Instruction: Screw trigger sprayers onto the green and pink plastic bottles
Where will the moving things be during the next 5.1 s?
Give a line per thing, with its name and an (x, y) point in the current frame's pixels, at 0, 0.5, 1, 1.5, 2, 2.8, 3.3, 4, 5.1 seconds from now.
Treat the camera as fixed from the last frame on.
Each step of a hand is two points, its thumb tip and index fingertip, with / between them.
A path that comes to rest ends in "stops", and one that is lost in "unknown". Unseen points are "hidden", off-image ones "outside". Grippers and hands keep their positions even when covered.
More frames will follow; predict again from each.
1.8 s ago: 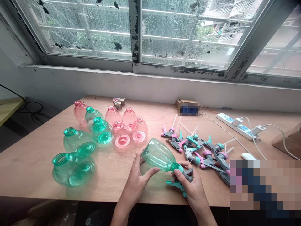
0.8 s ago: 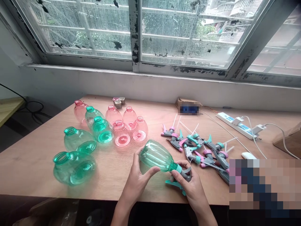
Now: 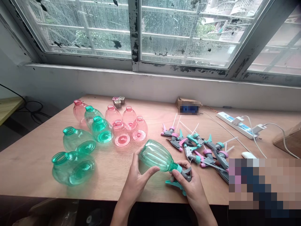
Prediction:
green plastic bottle: (157, 156) (156, 156) (159, 154) (159, 154) (157, 156) (160, 155) (159, 157) (158, 159) (156, 163)
gray and teal trigger sprayer: (183, 177) (183, 177) (184, 176) (185, 175) (184, 176) (185, 178) (185, 179) (185, 182) (184, 184)
right hand: (175, 168)/(175, 167) (174, 169)/(174, 167) (176, 168)/(175, 166) (176, 168)/(176, 164) (175, 168)/(175, 166) (178, 168)/(176, 165) (179, 166)/(175, 168) (179, 167)/(174, 169) (181, 165)/(174, 169)

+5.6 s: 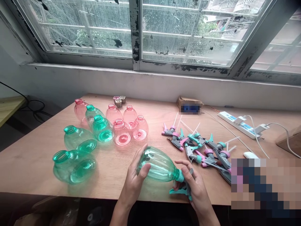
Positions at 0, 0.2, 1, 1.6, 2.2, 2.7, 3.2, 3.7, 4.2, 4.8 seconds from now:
green plastic bottle: (157, 164) (159, 167) (152, 168) (219, 112) (211, 120) stops
gray and teal trigger sprayer: (185, 184) (188, 185) (200, 166) (243, 97) (227, 109) (227, 106) stops
green plastic bottle: (75, 167) (75, 167) (75, 167) (75, 167) (75, 167) (75, 167) (74, 164) (150, 160) (154, 158) (154, 157)
gray and teal trigger sprayer: (190, 153) (190, 153) (190, 153) (190, 153) (190, 153) (190, 153) (190, 152) (210, 162) (166, 190) outside
left hand: (148, 161)/(148, 146) (153, 174)/(149, 148) (145, 169)/(140, 151) (171, 176)/(166, 157) (170, 178)/(172, 173) (164, 168)/(165, 167) (95, 160)/(45, 152) (157, 163)/(141, 146) (162, 164)/(146, 147) (149, 166)/(155, 149)
right hand: (182, 165)/(174, 163) (186, 163)/(178, 157) (196, 182)/(186, 162) (213, 108)/(226, 104) (208, 116)/(215, 114) (202, 123)/(206, 123) (186, 159)/(187, 151) (227, 172)/(232, 165) (173, 161)/(169, 153) (211, 205)/(204, 225)

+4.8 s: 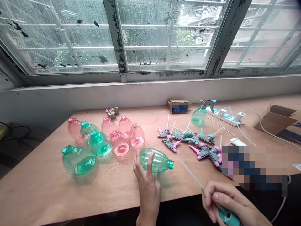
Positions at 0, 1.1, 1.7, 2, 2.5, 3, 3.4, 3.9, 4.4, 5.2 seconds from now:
green plastic bottle: (154, 161) (160, 161) (157, 160) (158, 159) (160, 157) (160, 163) (165, 157) (163, 159) (160, 161) (162, 157)
gray and teal trigger sprayer: (226, 215) (190, 161) (187, 162) (187, 165) (190, 159) (192, 162) (196, 159) (193, 159) (191, 159) (194, 159)
left hand: (152, 170)/(154, 153) (161, 171)/(158, 152) (154, 162)/(144, 153) (151, 161)/(144, 154) (160, 164)/(147, 154) (155, 160)/(148, 154) (162, 166)/(153, 152) (162, 166)/(151, 151) (160, 164)/(148, 152) (165, 168)/(151, 153)
right hand: (207, 191)/(205, 210) (182, 162)/(178, 162) (176, 161)/(177, 168) (175, 163)/(174, 167) (180, 160)/(178, 161) (177, 165)/(178, 166) (181, 161)/(183, 162) (180, 161)/(180, 162) (177, 163)/(177, 164) (179, 163)/(179, 164)

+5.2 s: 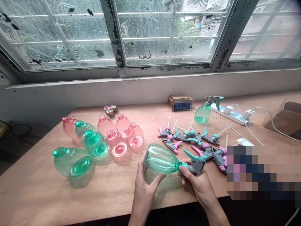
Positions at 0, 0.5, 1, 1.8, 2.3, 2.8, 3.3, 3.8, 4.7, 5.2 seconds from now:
right hand: (180, 166)/(180, 167) (182, 164)/(183, 163) (180, 165)/(180, 165) (181, 164)/(180, 161) (180, 164)/(180, 162) (181, 166)/(180, 163) (181, 166)/(182, 162) (181, 165)/(182, 163) (183, 164)/(184, 162) (185, 163)/(185, 161)

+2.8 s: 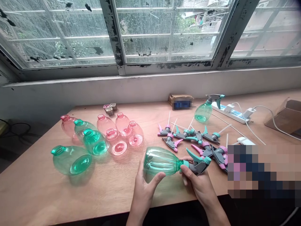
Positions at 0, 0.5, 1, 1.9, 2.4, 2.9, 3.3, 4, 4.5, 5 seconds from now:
left hand: (161, 169)/(150, 153) (161, 170)/(149, 153) (162, 172)/(149, 153) (166, 175)/(148, 150) (167, 175)/(150, 150) (166, 173)/(148, 150) (163, 172)/(146, 151) (165, 173)/(149, 150) (163, 172)/(149, 152) (161, 169)/(146, 151)

